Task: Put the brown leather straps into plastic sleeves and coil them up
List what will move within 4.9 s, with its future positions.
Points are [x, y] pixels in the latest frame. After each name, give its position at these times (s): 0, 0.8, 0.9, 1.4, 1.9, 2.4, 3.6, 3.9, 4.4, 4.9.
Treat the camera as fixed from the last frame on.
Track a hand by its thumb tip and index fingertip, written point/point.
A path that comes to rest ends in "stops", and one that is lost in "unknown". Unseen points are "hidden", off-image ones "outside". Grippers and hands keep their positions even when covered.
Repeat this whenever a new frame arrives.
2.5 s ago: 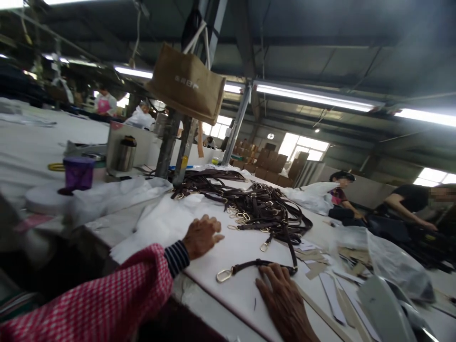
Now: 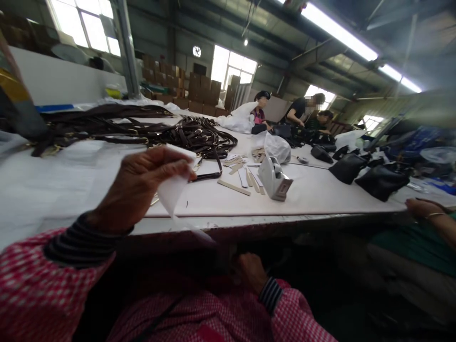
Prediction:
brown leather strap with gold clasps: [212, 176] [212, 176] [212, 176] [212, 176] [189, 174] [198, 178] [214, 195] [215, 196] stops
translucent plastic sleeve: [175, 190] [206, 245] [202, 247] [183, 233] [164, 212] [179, 227] [186, 264] [187, 261] [186, 267] [177, 266]
left hand: [192, 164]/[193, 161] [199, 260]/[210, 251] [190, 263]/[201, 248] [194, 232]/[191, 238] [177, 190]/[175, 191] [196, 213]/[199, 224] [192, 258]/[194, 265] [195, 255]/[193, 265] [197, 251]/[194, 260] [203, 263]/[205, 246]

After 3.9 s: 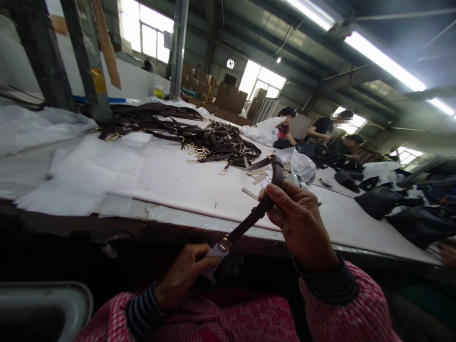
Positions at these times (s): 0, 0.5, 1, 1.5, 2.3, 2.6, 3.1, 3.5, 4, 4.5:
brown leather strap with gold clasps: [264, 205] [265, 205] [266, 205] [262, 201] [245, 212] [254, 222] [246, 229] [256, 221] [253, 213] [253, 201]
translucent plastic sleeve: [214, 260] [220, 265] [220, 261] [218, 255] [215, 257] [211, 260] [237, 252] [234, 262] [229, 252] hidden
left hand: [222, 257]/[217, 266] [231, 253]/[223, 261] [243, 266]/[240, 250] [249, 262]/[238, 253] [250, 266]/[223, 265] [253, 266]/[234, 262] [268, 273]/[243, 271] [242, 296]/[246, 268] [256, 263]/[244, 266] [256, 222]/[241, 256]
right hand: [267, 185]/[267, 197] [273, 183]/[269, 196] [269, 197]/[263, 208] [256, 213]/[253, 217] [262, 197]/[255, 198] [263, 227]/[254, 220] [256, 206]/[233, 213] [257, 221]/[249, 221] [248, 219]/[232, 214] [258, 193]/[234, 192]

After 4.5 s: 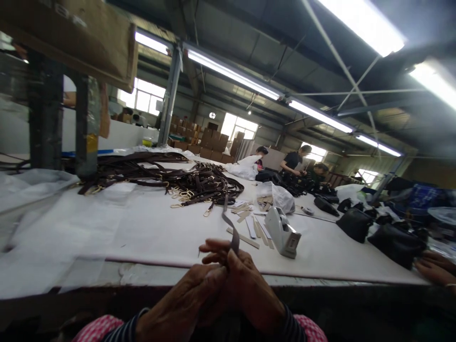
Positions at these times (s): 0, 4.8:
brown leather strap with gold clasps: [234, 243] [267, 192]
left hand: [231, 267]/[221, 312] [279, 140]/[274, 151]
right hand: [232, 237]/[213, 238] [275, 198]/[257, 197]

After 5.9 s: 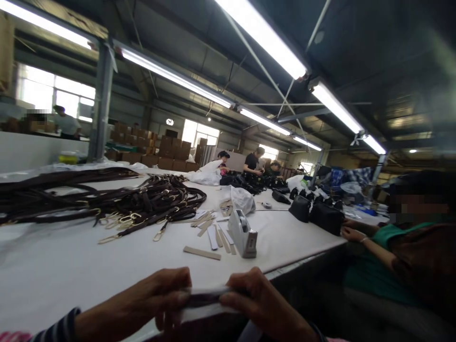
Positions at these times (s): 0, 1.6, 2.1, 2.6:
brown leather strap with gold clasps: [207, 299] [209, 217] [259, 293] [257, 273]
translucent plastic sleeve: [207, 299] [209, 217] [263, 300] [271, 293]
right hand: [222, 300]/[233, 311] outside [259, 277]/[246, 302] [255, 257]/[250, 279]

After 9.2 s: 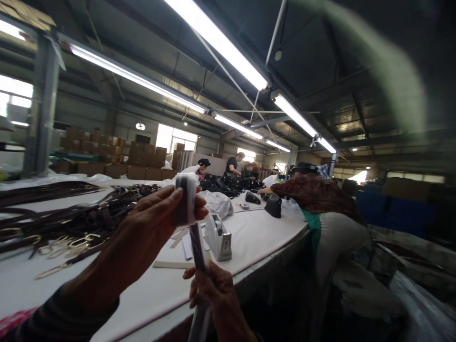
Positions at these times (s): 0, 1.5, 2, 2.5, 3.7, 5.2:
brown leather strap with gold clasps: [188, 204] [161, 265] [156, 274] [148, 270] [138, 292] [117, 268]
translucent plastic sleeve: [190, 209] [161, 261] [156, 270] [148, 270] [138, 292] [119, 263]
right hand: [198, 269]/[188, 276] [154, 283]/[158, 274] [153, 291]/[166, 264] [165, 270]/[158, 272] [159, 292]/[153, 285] [177, 265]/[176, 268]

